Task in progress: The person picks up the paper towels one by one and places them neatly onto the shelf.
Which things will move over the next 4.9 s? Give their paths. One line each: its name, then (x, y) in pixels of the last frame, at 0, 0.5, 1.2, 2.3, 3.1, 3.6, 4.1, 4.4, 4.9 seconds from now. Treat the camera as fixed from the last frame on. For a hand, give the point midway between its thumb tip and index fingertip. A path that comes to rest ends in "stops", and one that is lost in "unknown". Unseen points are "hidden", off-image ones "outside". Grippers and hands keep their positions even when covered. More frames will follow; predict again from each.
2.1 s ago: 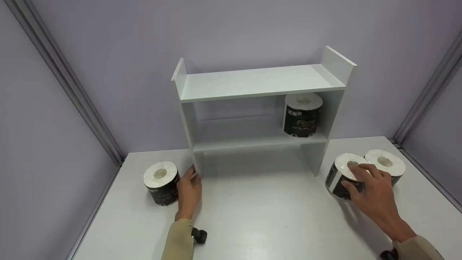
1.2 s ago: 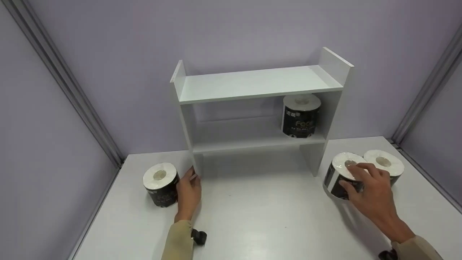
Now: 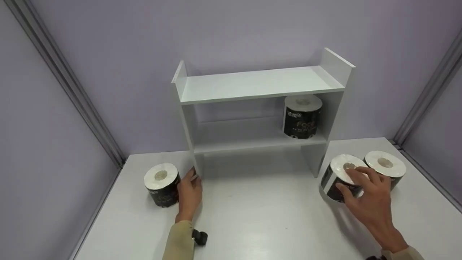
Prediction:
paper roll in black wrapper: (343, 178) (341, 177) (336, 175) (328, 175) (320, 175) (315, 175) (312, 175) (310, 174) (306, 173)
right hand: (341, 177) (338, 177) (333, 174) (324, 174) (317, 175) (310, 175) (307, 175) (305, 174) (300, 173)

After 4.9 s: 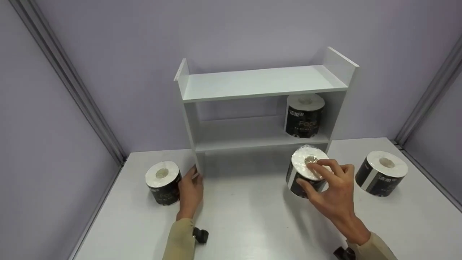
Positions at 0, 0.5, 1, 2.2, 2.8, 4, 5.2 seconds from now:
paper roll in black wrapper: (308, 172) (303, 170) (299, 167) (288, 166) (282, 164) (265, 160) (255, 159)
right hand: (302, 172) (297, 169) (293, 167) (281, 166) (274, 164) (257, 159) (247, 160)

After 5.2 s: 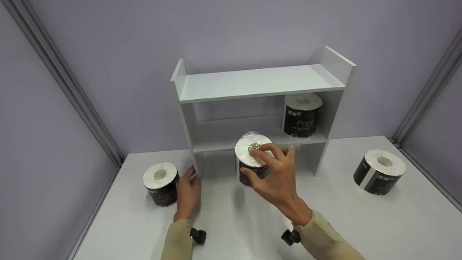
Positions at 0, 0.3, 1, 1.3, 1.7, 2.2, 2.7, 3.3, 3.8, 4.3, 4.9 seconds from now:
paper roll in black wrapper: (253, 160) (251, 160) (247, 158) (245, 156) (244, 154) (242, 153) (239, 151) (231, 151) (224, 152) (219, 152) (216, 149)
right hand: (245, 160) (243, 160) (239, 157) (237, 155) (236, 153) (234, 153) (230, 152) (221, 152) (215, 153) (210, 155) (208, 150)

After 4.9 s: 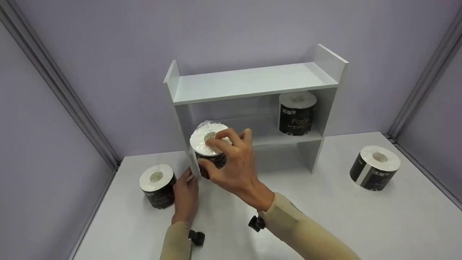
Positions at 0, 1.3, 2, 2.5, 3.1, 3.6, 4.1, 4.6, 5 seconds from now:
paper roll in black wrapper: (211, 150) (214, 143) (214, 141) (212, 139) (210, 138) (210, 135) (210, 132) stops
right hand: (203, 151) (205, 142) (204, 140) (203, 138) (201, 136) (200, 132) (200, 128) stops

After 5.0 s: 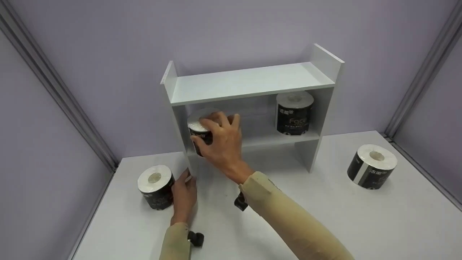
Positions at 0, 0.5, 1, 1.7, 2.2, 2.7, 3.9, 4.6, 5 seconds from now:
right hand: (196, 128) (198, 128) (205, 128) (208, 130) (207, 129) (206, 126) (205, 122) stops

